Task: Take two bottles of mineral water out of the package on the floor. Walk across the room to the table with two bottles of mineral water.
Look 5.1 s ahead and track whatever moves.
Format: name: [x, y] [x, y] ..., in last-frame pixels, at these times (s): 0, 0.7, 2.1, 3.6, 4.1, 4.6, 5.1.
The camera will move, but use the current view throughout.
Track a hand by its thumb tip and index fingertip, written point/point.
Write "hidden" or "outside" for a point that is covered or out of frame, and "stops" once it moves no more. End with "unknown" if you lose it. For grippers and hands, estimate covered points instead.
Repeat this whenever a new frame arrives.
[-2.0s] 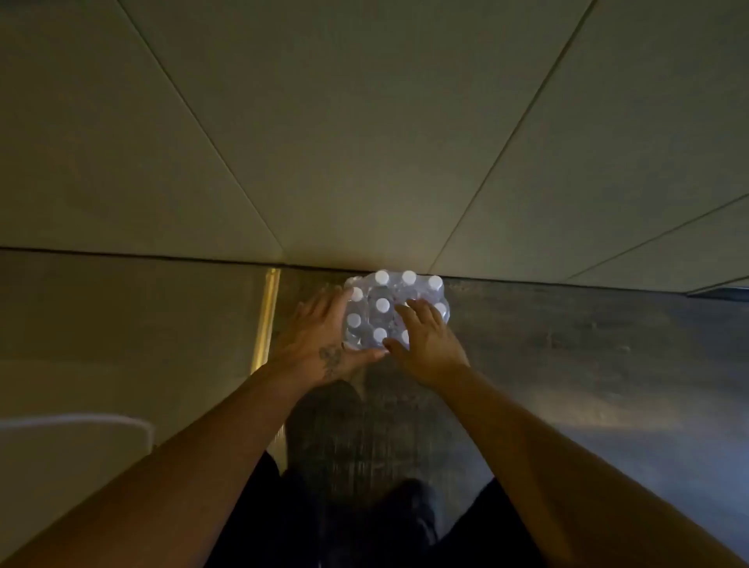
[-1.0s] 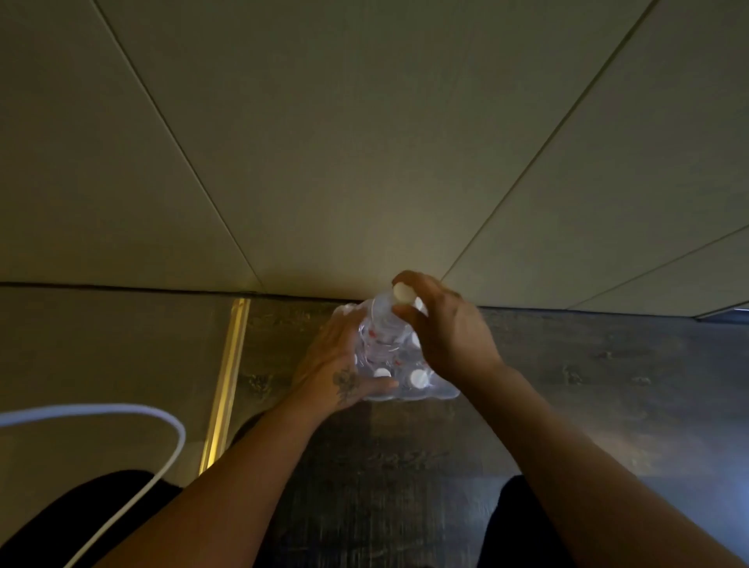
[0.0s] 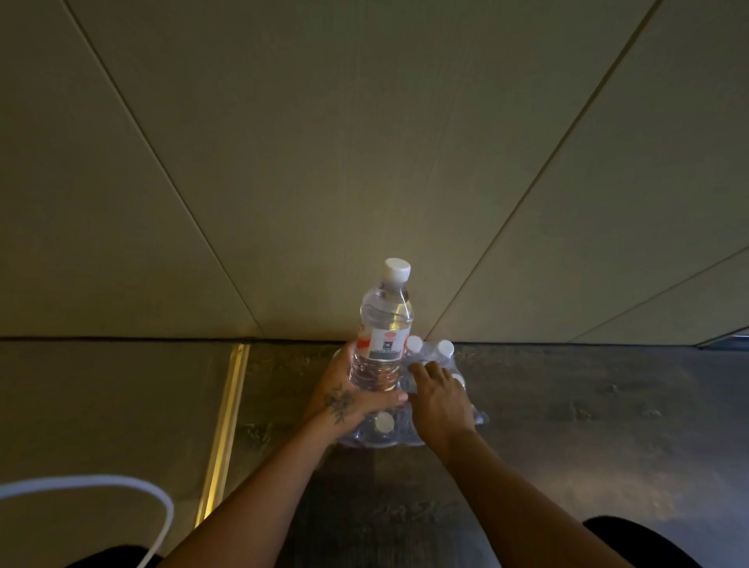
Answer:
clear water bottle with red and white label: [383, 329] [364, 316] hidden hidden hidden hidden hidden
clear water bottle with red and white label: [423, 364] [430, 322] [459, 314] hidden hidden hidden hidden
left hand: [413, 398]/[380, 345] [408, 385]/[364, 327] unknown
right hand: [409, 401]/[411, 365] [458, 297]/[461, 262] [419, 361]/[432, 333] unknown

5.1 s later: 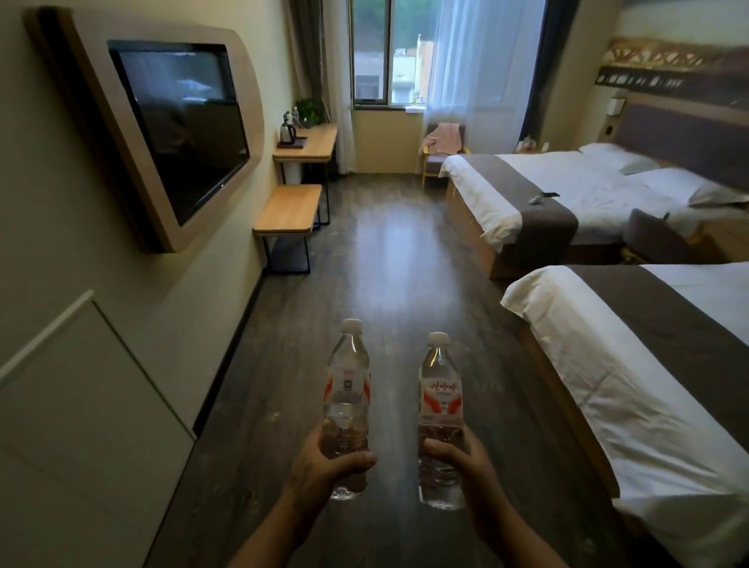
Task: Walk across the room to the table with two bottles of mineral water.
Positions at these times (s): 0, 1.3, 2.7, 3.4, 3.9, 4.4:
clear water bottle with red and white label: [346, 408] [340, 207] [351, 130] [351, 115] [351, 110] [353, 103]
clear water bottle with red and white label: [440, 419] [383, 216] [372, 134] [369, 119] [367, 112] [369, 105]
left hand: [381, 464]/[361, 427] [348, 214]/[343, 219] [357, 134]/[353, 137] [355, 116]/[353, 121] [356, 112]/[353, 115] [357, 104]/[355, 107]
right hand: [420, 445]/[422, 419] [373, 217]/[378, 224] [368, 134]/[370, 141] [365, 119]/[367, 124] [365, 112]/[366, 117] [366, 105]/[367, 110]

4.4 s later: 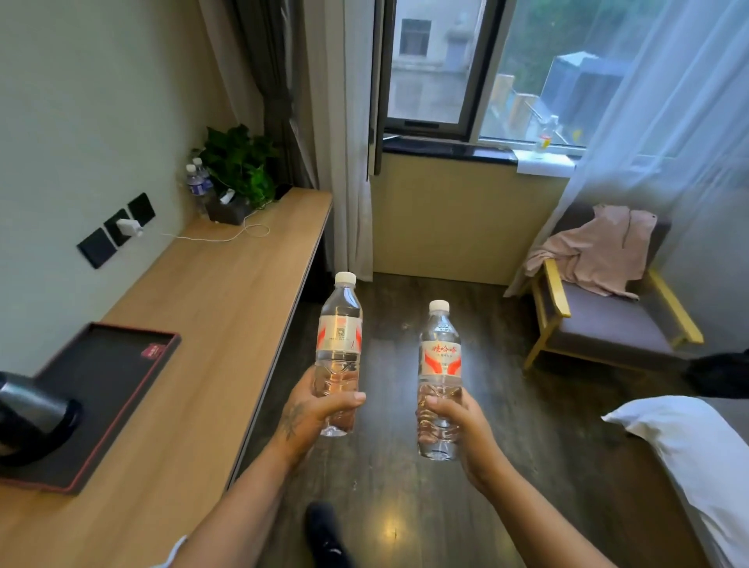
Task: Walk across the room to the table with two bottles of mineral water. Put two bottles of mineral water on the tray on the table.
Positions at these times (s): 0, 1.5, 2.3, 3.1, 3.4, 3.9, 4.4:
clear water bottle with red and white label: [338, 354] [244, 217] [81, 341] [47, 280] [18, 275] [54, 315] [68, 340]
clear water bottle with red and white label: [440, 379] [312, 206] [157, 282] [110, 257] [73, 251] [82, 295] [88, 317]
left hand: [362, 397]/[348, 370] [276, 226]/[256, 228] [142, 326]/[124, 348] [102, 266]/[79, 289] [74, 269]/[17, 282] [94, 310]/[58, 328] [101, 336]/[60, 339]
right hand: [426, 406]/[424, 391] [315, 211]/[306, 220] [169, 291]/[161, 302] [121, 265]/[108, 269] [90, 268]/[71, 261] [94, 310]/[71, 300] [101, 330]/[78, 318]

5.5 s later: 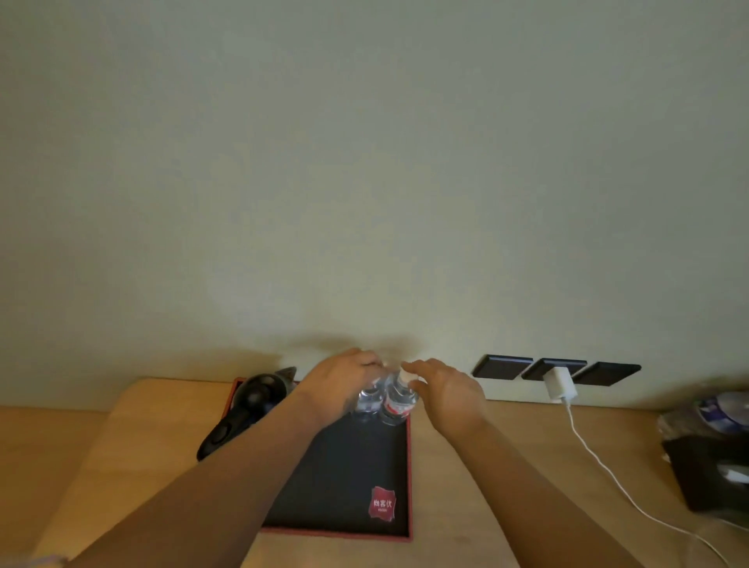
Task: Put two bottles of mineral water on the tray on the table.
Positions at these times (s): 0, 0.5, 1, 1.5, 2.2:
left hand: [363, 384]/[397, 363] [376, 374]/[375, 357] [382, 373]/[368, 355] [386, 378]/[371, 358] [393, 405]/[375, 352]
right hand: [414, 374]/[402, 356] [416, 376]/[408, 363] [416, 374]/[410, 361] [435, 396]/[418, 366] [407, 387]/[419, 350]

